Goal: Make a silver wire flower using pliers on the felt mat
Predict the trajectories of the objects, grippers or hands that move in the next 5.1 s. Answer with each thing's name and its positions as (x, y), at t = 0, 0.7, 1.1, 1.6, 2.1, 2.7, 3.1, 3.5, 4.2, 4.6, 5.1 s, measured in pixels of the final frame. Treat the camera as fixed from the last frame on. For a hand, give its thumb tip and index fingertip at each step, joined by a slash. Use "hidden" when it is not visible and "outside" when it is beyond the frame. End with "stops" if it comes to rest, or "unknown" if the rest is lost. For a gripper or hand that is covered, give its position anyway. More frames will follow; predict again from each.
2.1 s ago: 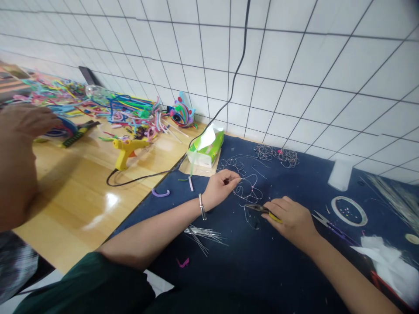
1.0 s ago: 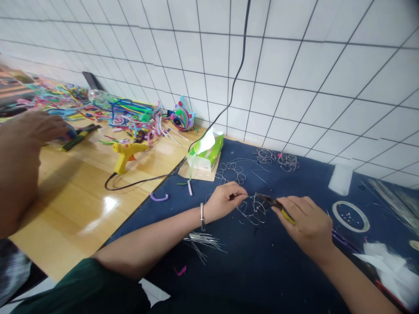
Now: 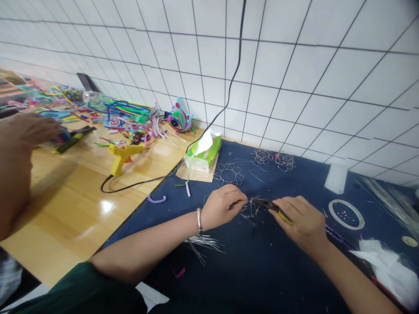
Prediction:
yellow-handled pliers: (273, 208) (274, 204) (273, 206) (276, 205) (279, 200) (279, 200) (280, 201) (276, 205) (268, 214) (267, 218) (275, 217)
silver wire flower: (249, 209) (251, 214) (252, 221) (250, 216) (249, 208) (246, 202) (246, 203) (241, 195) (241, 190) stops
hooked silver wire piece: (251, 206) hidden hidden hidden hidden hidden (260, 199) (256, 204) (249, 217) stops
left hand: (244, 204)/(249, 203) (244, 202)/(245, 205) (246, 205)/(246, 207) (244, 200)/(244, 203) (242, 195)/(241, 199) (239, 193)/(238, 196) (239, 193)/(239, 196) (236, 187)/(234, 189) stops
right hand: (276, 211)/(275, 205) (279, 210)/(278, 200) (277, 210)/(276, 201) (279, 207)/(279, 200) (285, 206)/(283, 196) (284, 205)/(282, 196) (281, 205)/(280, 198) (274, 210)/(273, 204) (270, 218)/(267, 212) (271, 219)/(268, 213) (278, 219)/(275, 214)

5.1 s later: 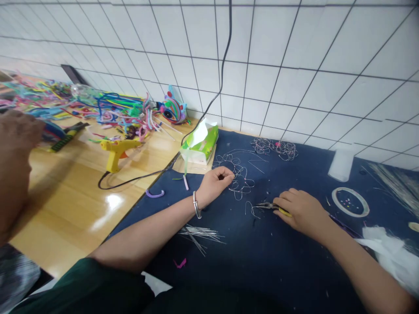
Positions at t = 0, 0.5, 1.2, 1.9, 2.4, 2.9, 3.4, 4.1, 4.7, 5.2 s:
yellow-handled pliers: (275, 208) (276, 209) (272, 208) (273, 224) (279, 231) (294, 243) (309, 241) (299, 234) (282, 192) (257, 173)
silver wire flower: (242, 183) (243, 185) (243, 186) (243, 187) (244, 189) (247, 192) (249, 195) stops
short bent silver wire piece: (255, 212) (255, 212) (255, 212) (255, 212) (263, 218) (272, 236) (279, 233) (281, 230) (262, 188) (244, 171)
left hand: (233, 176)/(233, 179) (235, 177)/(234, 180) (235, 178)/(234, 181) (234, 179)/(234, 181) (236, 181)/(236, 183) (238, 184)/(238, 186) (239, 187)/(239, 188) stops
right hand: (278, 210)/(276, 204) (279, 212)/(277, 206) (274, 213)/(273, 207) (277, 230)/(275, 221) (285, 237)/(282, 229) (296, 251)/(290, 244) (312, 249)/(309, 235) (306, 238)/(300, 229) (293, 202)/(289, 190) (266, 179)/(262, 170)

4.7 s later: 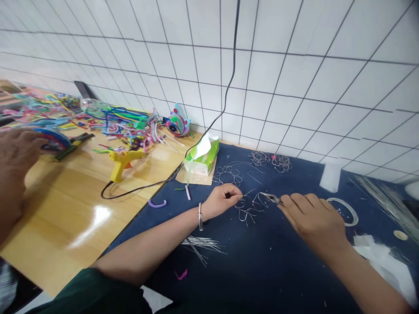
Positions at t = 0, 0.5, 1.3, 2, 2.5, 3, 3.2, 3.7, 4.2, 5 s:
yellow-handled pliers: (278, 201) (255, 184) (253, 191) (256, 192) (254, 193) (255, 194) (255, 194) (257, 195) (267, 191) (263, 195)
short bent silver wire piece: (261, 197) (244, 182) (240, 187) hidden hidden hidden hidden hidden hidden hidden
right hand: (288, 210)/(284, 199) (263, 189)/(259, 181) (259, 196)/(256, 187) (262, 197)/(261, 189) (260, 198)/(259, 190) (259, 199)/(259, 190) (259, 199)/(258, 190) (259, 199)/(259, 191) (265, 193)/(266, 187) (264, 197)/(264, 192)

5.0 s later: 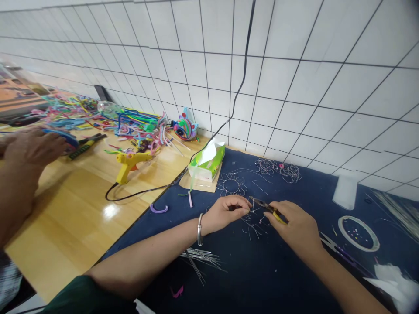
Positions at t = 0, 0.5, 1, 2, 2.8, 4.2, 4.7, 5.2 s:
yellow-handled pliers: (270, 209) (270, 211) (269, 214) (281, 207) (272, 210) (271, 213) (280, 207) (271, 217)
silver wire flower: (253, 222) (252, 226) (251, 240) (253, 226) (250, 220) (247, 227) (246, 230) (245, 235)
left hand: (248, 211)/(250, 211) (246, 212)/(247, 211) (246, 219)/(246, 220) (247, 210)/(249, 210) (245, 204)/(245, 205) (244, 210)/(241, 210) (244, 214)/(242, 214) (246, 219)/(244, 217)
right hand: (271, 213)/(271, 206) (271, 215)/(270, 208) (270, 221)/(267, 213) (283, 212)/(282, 202) (277, 217)/(277, 206) (273, 217)/(272, 209) (280, 212)/(280, 202) (274, 223)/(272, 214)

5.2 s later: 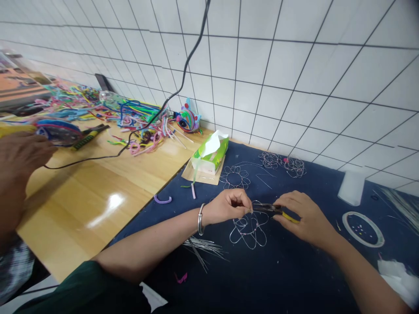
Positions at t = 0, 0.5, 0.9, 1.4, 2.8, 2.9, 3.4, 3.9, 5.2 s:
yellow-handled pliers: (276, 210) (275, 214) (271, 213) (270, 217) (269, 214) (269, 214) (273, 212) (284, 202) (273, 210)
left hand: (250, 212)/(248, 210) (252, 215)/(248, 210) (251, 212)/(248, 206) (249, 218)/(248, 207) (247, 212)/(245, 204) (248, 211)/(245, 203) (250, 209)/(247, 202) (250, 204)/(245, 199) (253, 208)/(248, 204)
right hand: (278, 216)/(276, 207) (277, 220)/(273, 211) (276, 217)/(272, 209) (273, 221)/(269, 213) (274, 217)/(270, 211) (274, 216)/(270, 210) (274, 215)/(269, 208) (285, 207)/(283, 199) (278, 215)/(274, 206)

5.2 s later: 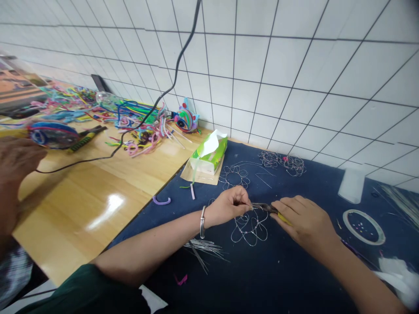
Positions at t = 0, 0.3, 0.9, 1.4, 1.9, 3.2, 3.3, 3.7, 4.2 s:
yellow-handled pliers: (273, 210) (272, 210) (274, 215) (272, 215) (270, 217) stops
silver wire flower: (249, 224) (249, 226) (245, 232) (242, 231) (242, 233) (243, 226) (244, 226) (242, 229) (240, 229)
left hand: (252, 208)/(247, 204) (254, 210)/(248, 205) (252, 216)/(248, 205) (249, 217)/(247, 205) (249, 217)/(247, 207) (249, 211)/(246, 203) (249, 210)/(245, 202) (249, 214)/(246, 204) (247, 215)/(246, 204)
right hand: (278, 215)/(273, 206) (276, 215)/(271, 206) (276, 219)/(272, 210) (276, 219)/(271, 211) (273, 221)/(268, 214) (273, 216)/(268, 210) (273, 217)/(269, 210) (272, 218)/(267, 212) (270, 219)/(266, 213)

